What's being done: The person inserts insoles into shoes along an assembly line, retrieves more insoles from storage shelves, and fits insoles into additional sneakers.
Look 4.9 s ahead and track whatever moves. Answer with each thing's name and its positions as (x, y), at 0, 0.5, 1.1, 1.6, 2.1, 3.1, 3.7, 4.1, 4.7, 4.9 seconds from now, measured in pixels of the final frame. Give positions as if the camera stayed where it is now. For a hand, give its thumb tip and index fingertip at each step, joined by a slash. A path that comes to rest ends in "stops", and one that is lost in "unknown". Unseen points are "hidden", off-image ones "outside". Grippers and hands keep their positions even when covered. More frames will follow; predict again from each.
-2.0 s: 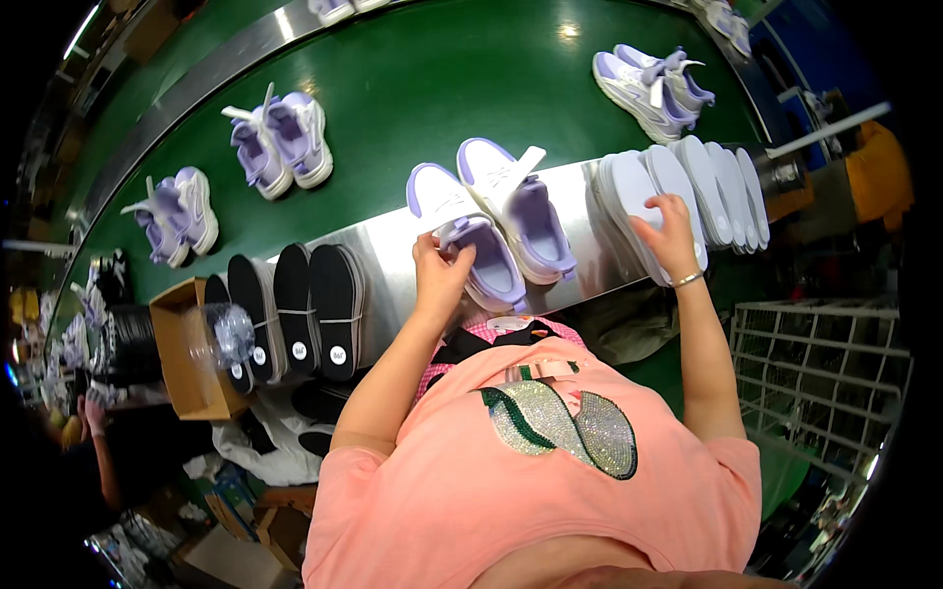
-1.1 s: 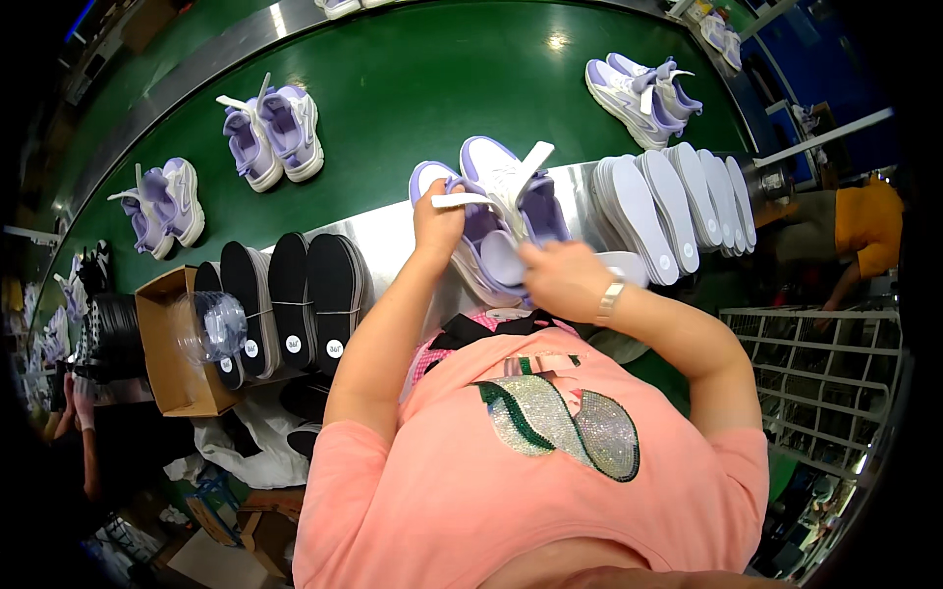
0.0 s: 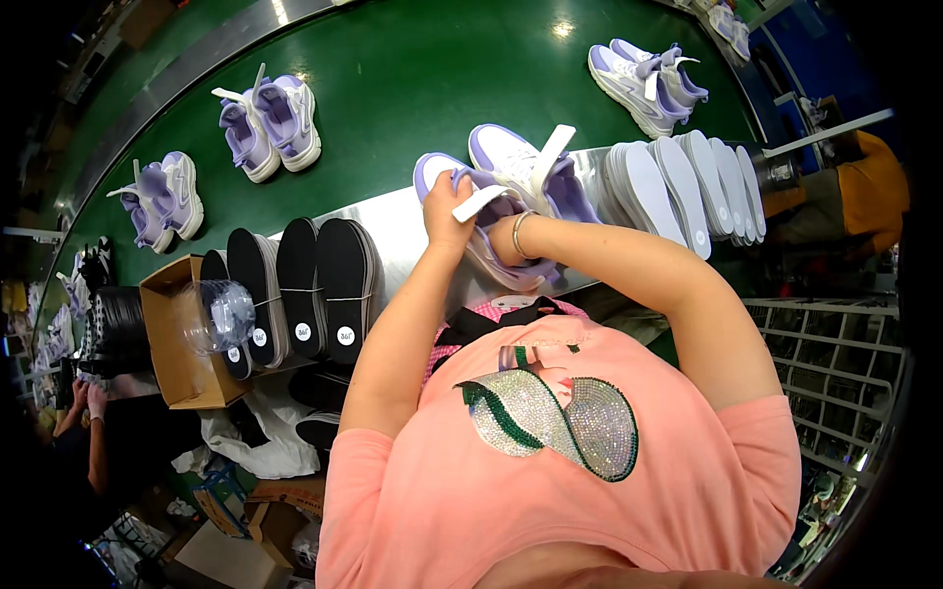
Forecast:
white and purple sneaker: (479, 221) (476, 218) (491, 214) (493, 203) (494, 204) (494, 225) (495, 215) stops
white insole: (497, 236) (506, 233) (512, 231) (518, 229) (513, 229) hidden hidden hidden hidden hidden
left hand: (467, 176)/(459, 173) (470, 179)/(460, 175) (499, 198)/(491, 185) (494, 175)/(485, 164) (499, 184)/(475, 166) (500, 217)/(486, 194) (500, 217)/(492, 191) (501, 218)/(492, 191) (519, 211)/(499, 190) (515, 211)/(498, 188)
right hand: (507, 256)/(505, 254) (536, 278)/(532, 266) (563, 232)/(548, 219) (549, 273)/(526, 250) (548, 272)/(546, 271) (520, 246)/(523, 241) (555, 260)/(556, 235) (542, 253)/(541, 249) (516, 246)/(504, 232) (529, 253)/(521, 240)

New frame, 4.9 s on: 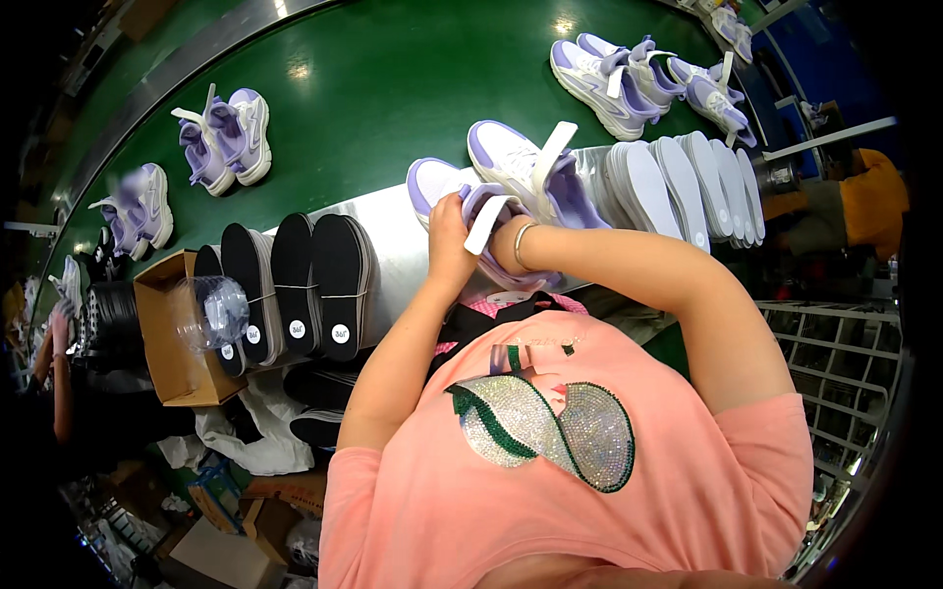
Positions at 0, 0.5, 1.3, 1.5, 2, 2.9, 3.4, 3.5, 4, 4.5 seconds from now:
white and purple sneaker: (471, 221) (468, 218) (471, 197) stops
white and purple sneaker: (535, 178) (535, 178) (543, 188) (543, 195) stops
white insole: (684, 193) (684, 193) (672, 185) (672, 187) (621, 245) (569, 212) (574, 213) (574, 214) (578, 215) (581, 207)
left hand: (485, 218)/(468, 193) (465, 223)/(473, 196) (551, 176)/(537, 158) (558, 183)/(543, 162) (555, 167)/(541, 164) (556, 175)/(543, 170) stops
right hand: (502, 262)/(494, 247) (517, 283)/(510, 269) (671, 219)/(681, 200) (671, 218)/(686, 200) (607, 240)/(611, 252) (574, 230)/(579, 232) (578, 240)/(575, 237) (579, 233)/(576, 231) (605, 259)/(599, 249) (592, 230)/(591, 233)

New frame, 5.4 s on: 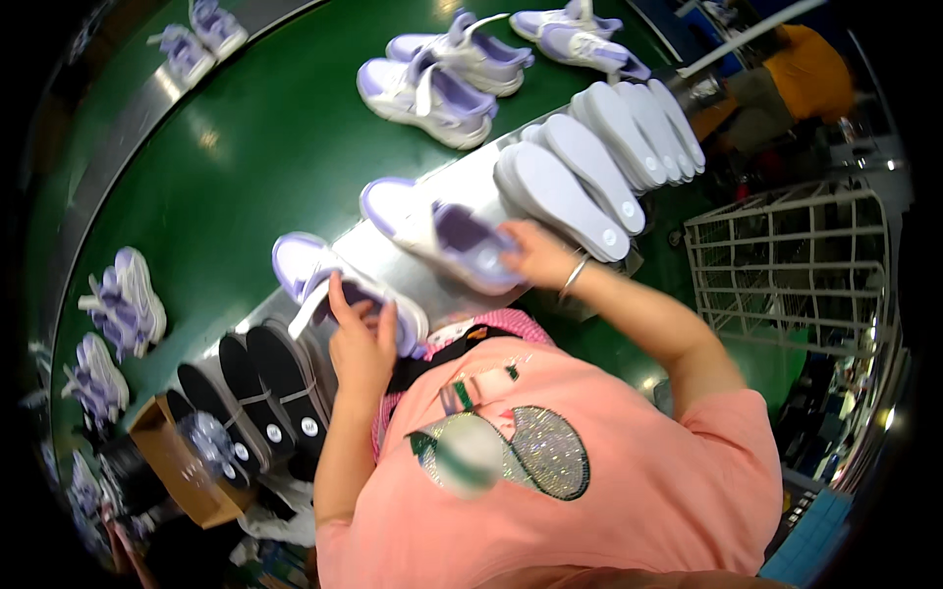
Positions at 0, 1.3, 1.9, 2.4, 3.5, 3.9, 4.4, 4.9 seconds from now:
white and purple sneaker: (345, 292) (214, 214) stops
white and purple sneaker: (442, 236) (265, 176) stops
white and purple sneaker: (424, 103) (424, 103) (424, 103) (413, 99) (422, 238) (428, 235) stops
white and purple sneaker: (464, 59) (464, 59) (464, 59) (436, 54) (472, 175) stops
white and purple sneaker: (589, 50) (584, 43) (526, 41) stops
white insole: (567, 200) (567, 200) (567, 200) (567, 200) (581, 178) (524, 242) (470, 235) hidden
left hand: (392, 306)/(337, 276) (386, 248)/(365, 229) (399, 246)/(377, 227) (413, 228)/(391, 212) (413, 206)/(403, 199) (421, 220)/(410, 195) (420, 222)/(409, 199) (434, 228)/(416, 200)
right hand: (502, 252)/(498, 239) (630, 93)/(626, 68) (558, 26)/(559, 26) (461, 101)/(468, 94) (584, 203)/(592, 181) (522, 263)/(520, 258) (506, 254)/(508, 242) (466, 244)/(463, 241)

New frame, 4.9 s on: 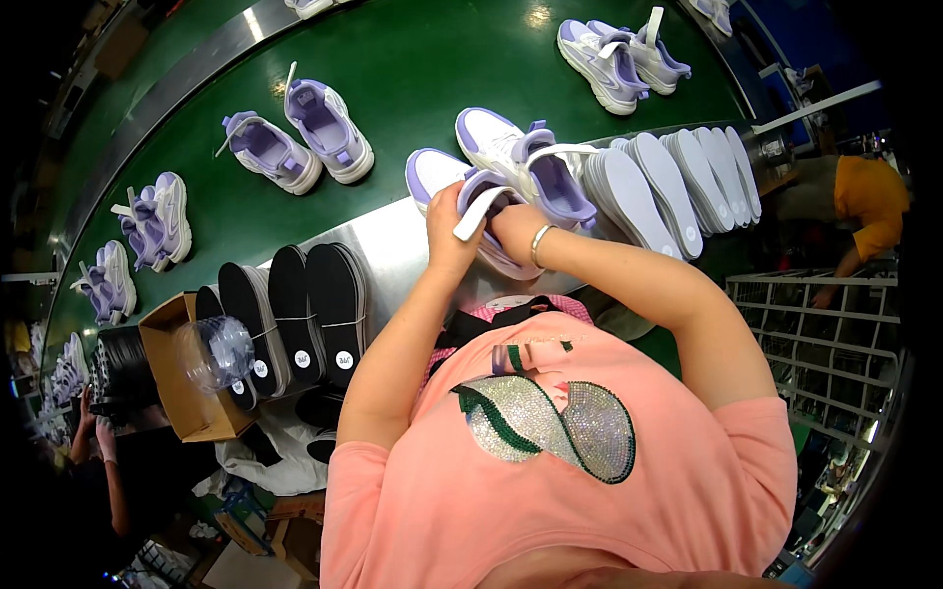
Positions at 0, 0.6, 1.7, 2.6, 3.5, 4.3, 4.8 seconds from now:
white and purple sneaker: (471, 214) (478, 216) (481, 214) (444, 210) stops
white and purple sneaker: (525, 169) (525, 169) (525, 169) (540, 180) (541, 193) stops
white insole: (669, 193) (669, 193) (669, 193) (669, 193) (607, 244) (557, 209) (561, 210)
left hand: (476, 216)/(464, 185) (490, 208)/(473, 186) (491, 219)/(472, 197) (544, 184)/(529, 123) (549, 170)/(536, 160) stops
right hand: (503, 240)/(501, 236) (510, 249)/(495, 232) (537, 264)/(535, 253) (608, 211)/(610, 197) (589, 226)/(593, 227) (575, 226)/(578, 226) (568, 228)/(569, 228)

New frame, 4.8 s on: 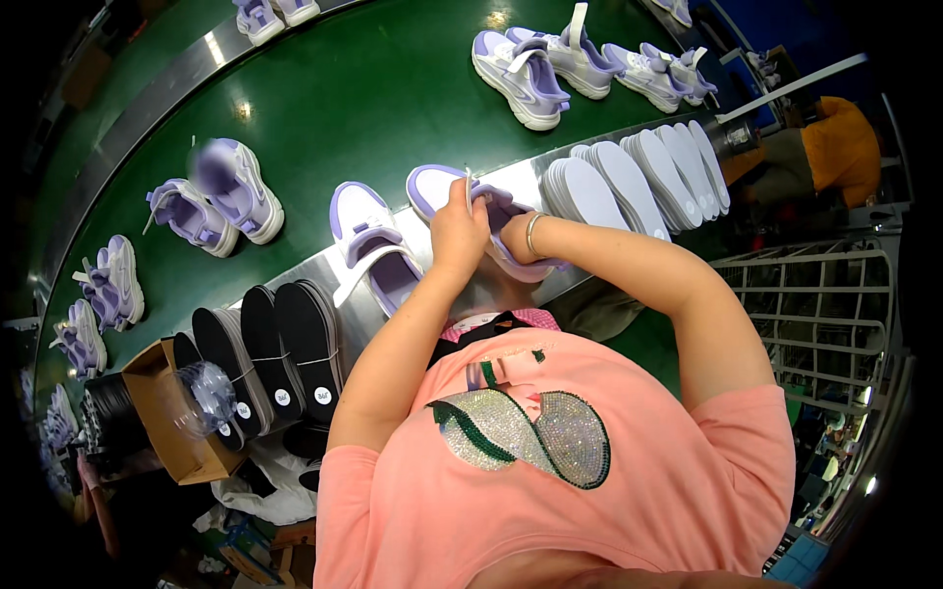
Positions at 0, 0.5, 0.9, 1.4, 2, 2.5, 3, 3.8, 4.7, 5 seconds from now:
white insole: (505, 236) (509, 237) (513, 238) (516, 241) hidden hidden (524, 241) (523, 258) (517, 246) (518, 249)
left hand: (480, 198)/(468, 183) (481, 197)/(468, 181) (478, 208)/(465, 191) (483, 213)/(468, 198) (489, 210)/(474, 194) (492, 209)/(478, 193) (490, 206)/(475, 190) (483, 249)/(474, 221) (495, 215)/(486, 194) (497, 213)/(487, 194)
right hand: (514, 252)/(517, 250) (529, 259)/(530, 254) (542, 269)/(535, 259) (542, 288)/(539, 274) (515, 261)/(516, 258) (515, 259)/(523, 259) (547, 254)/(541, 246) (572, 208)/(557, 190) (551, 286)/(518, 259) (559, 288)/(543, 278)

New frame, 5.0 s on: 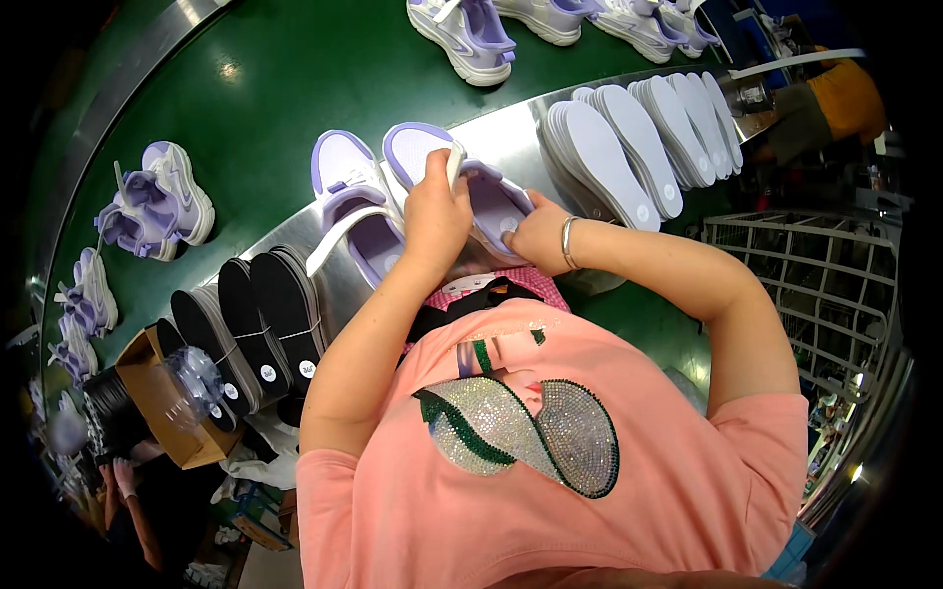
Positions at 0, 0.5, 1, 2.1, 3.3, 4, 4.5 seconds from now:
white and purple sneaker: (460, 193) (477, 197) (469, 196) (484, 197) (494, 195) stops
white insole: (495, 214) (502, 222) (511, 232) (526, 219) hidden hidden (530, 217)
left hand: (463, 178)/(451, 155) (485, 228)/(496, 188) (479, 200)/(476, 165) (483, 190)/(474, 161) (492, 189)/(484, 161) stops
right hand: (542, 258)/(524, 246) (564, 207)/(547, 198) (535, 229)/(527, 219) (531, 202)/(534, 214) (521, 246)/(527, 240) (531, 242)/(530, 233) (563, 265)/(555, 255)

